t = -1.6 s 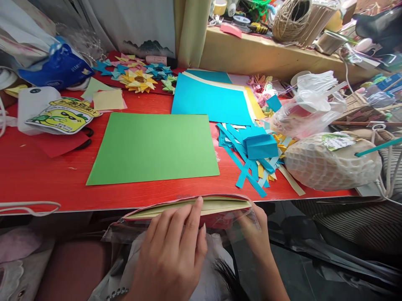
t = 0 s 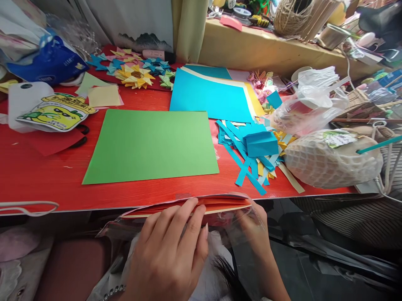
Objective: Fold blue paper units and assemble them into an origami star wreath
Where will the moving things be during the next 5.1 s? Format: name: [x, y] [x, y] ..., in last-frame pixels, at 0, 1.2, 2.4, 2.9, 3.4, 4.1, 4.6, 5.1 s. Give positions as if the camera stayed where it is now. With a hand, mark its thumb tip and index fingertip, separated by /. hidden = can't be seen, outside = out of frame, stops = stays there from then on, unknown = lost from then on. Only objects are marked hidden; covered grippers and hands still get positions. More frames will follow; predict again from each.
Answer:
plastic pack of colored paper: [187, 212] [200, 217] [200, 219] [201, 215] [201, 216] [204, 217] [218, 219] [220, 221]
left hand: [199, 226]/[203, 209] [185, 212]/[203, 197] [180, 211]/[195, 204] [187, 206]/[198, 211] [192, 205]/[195, 220] [203, 207]/[199, 218] [217, 206]/[213, 223] [226, 210]/[222, 222]

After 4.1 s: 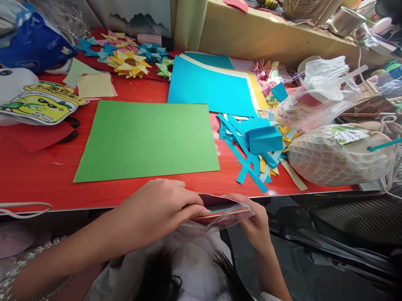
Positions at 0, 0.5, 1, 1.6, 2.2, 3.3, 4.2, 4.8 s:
plastic pack of colored paper: [204, 217] [219, 220] [221, 221] [221, 222] [221, 223] [222, 224] [223, 225] [226, 225]
left hand: [203, 207]/[199, 219] [219, 208]/[214, 224] [228, 211]/[224, 224] [225, 211]/[214, 227] [224, 211]/[213, 226] [224, 211]/[217, 226] [225, 212]/[217, 228] [221, 217]/[219, 226]

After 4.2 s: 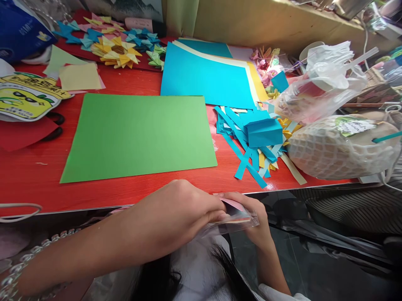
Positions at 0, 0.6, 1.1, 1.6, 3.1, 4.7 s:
plastic pack of colored paper: [220, 224] [223, 224] [202, 217] [181, 196] [211, 213] [208, 221]
pale blue paper sheet: hidden [234, 215] [216, 183] [188, 131] hidden [139, 144]
right hand: [227, 208]/[219, 199] [228, 208]/[219, 199] [229, 205]/[217, 199] [224, 195]/[226, 201] [252, 240]/[240, 230] [266, 258]/[253, 192]

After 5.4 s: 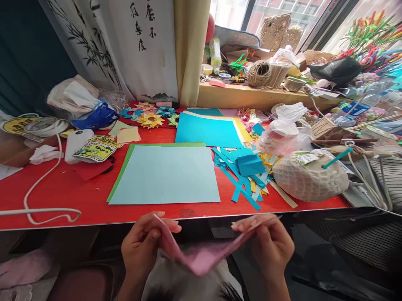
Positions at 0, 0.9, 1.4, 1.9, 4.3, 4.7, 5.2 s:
plastic pack of colored paper: [204, 255] [211, 215] [219, 206] [206, 202] [204, 212] [204, 218] [204, 224]
right hand: [254, 226]/[246, 222] [265, 215]/[262, 221] [286, 220]/[278, 224] [268, 207]/[263, 217] [223, 221]/[214, 223] [222, 239]/[217, 242] [221, 243]/[215, 244]

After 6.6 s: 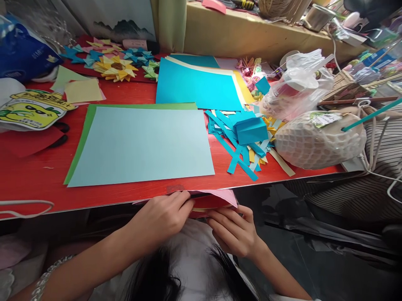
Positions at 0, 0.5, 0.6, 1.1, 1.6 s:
right hand: [215, 223]/[209, 224] [215, 223]/[209, 225] [216, 223]/[209, 225] [214, 220]/[208, 219] [227, 253]/[211, 246]

